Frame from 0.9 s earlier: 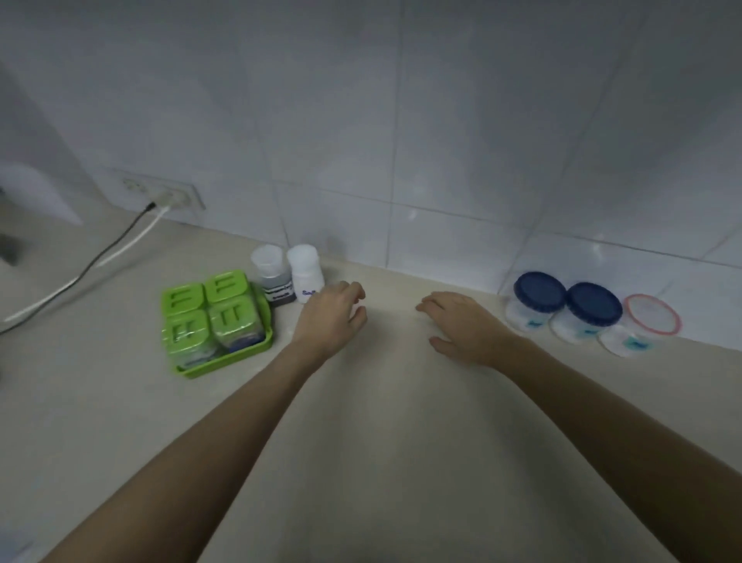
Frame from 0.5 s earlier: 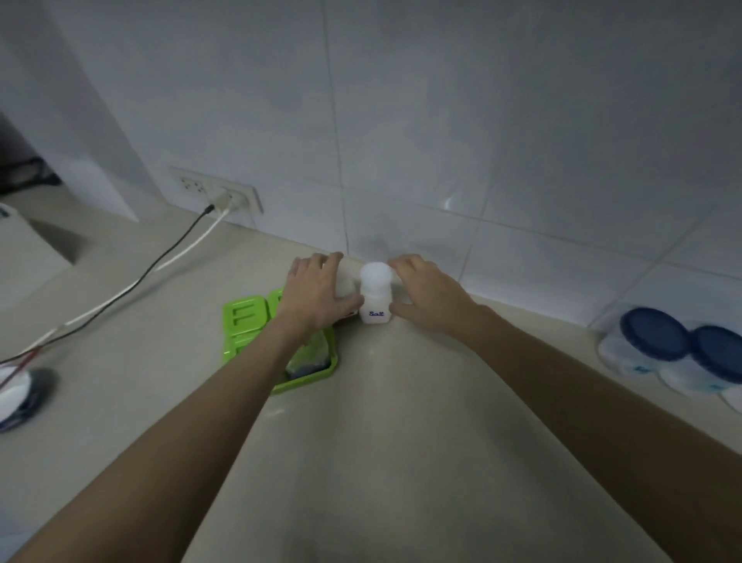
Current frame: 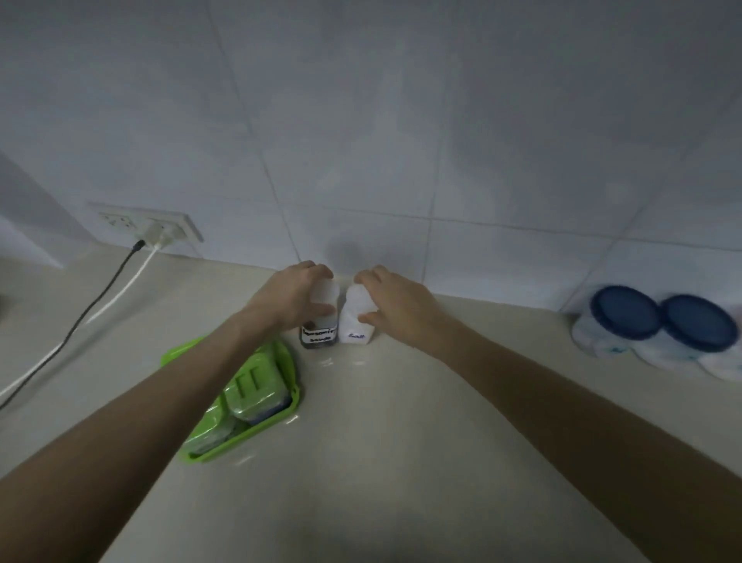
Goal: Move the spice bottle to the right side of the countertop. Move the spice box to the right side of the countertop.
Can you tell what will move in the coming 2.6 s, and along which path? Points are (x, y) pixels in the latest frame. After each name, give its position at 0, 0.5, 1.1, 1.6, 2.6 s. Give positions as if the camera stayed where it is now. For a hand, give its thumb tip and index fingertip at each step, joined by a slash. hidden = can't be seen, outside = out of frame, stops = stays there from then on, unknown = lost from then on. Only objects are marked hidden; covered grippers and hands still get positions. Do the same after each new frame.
clear spice bottle with dark contents: (320, 316) (515, 315) (544, 298) (530, 302) (530, 302)
white salt bottle: (357, 315) (571, 310) (581, 308) (574, 312) (574, 312)
green four-compartment spice box: (235, 392) (235, 392) (235, 392) (235, 392) (379, 347)
left hand: (333, 307)/(329, 273) (522, 306)/(518, 271) (536, 332)/(538, 279) (302, 454)/(314, 428) (341, 376)/(349, 373)
right hand: (363, 312)/(360, 276) (577, 305)/(581, 267) (595, 341)/(594, 302) (396, 441)/(397, 412) (424, 364)/(422, 367)

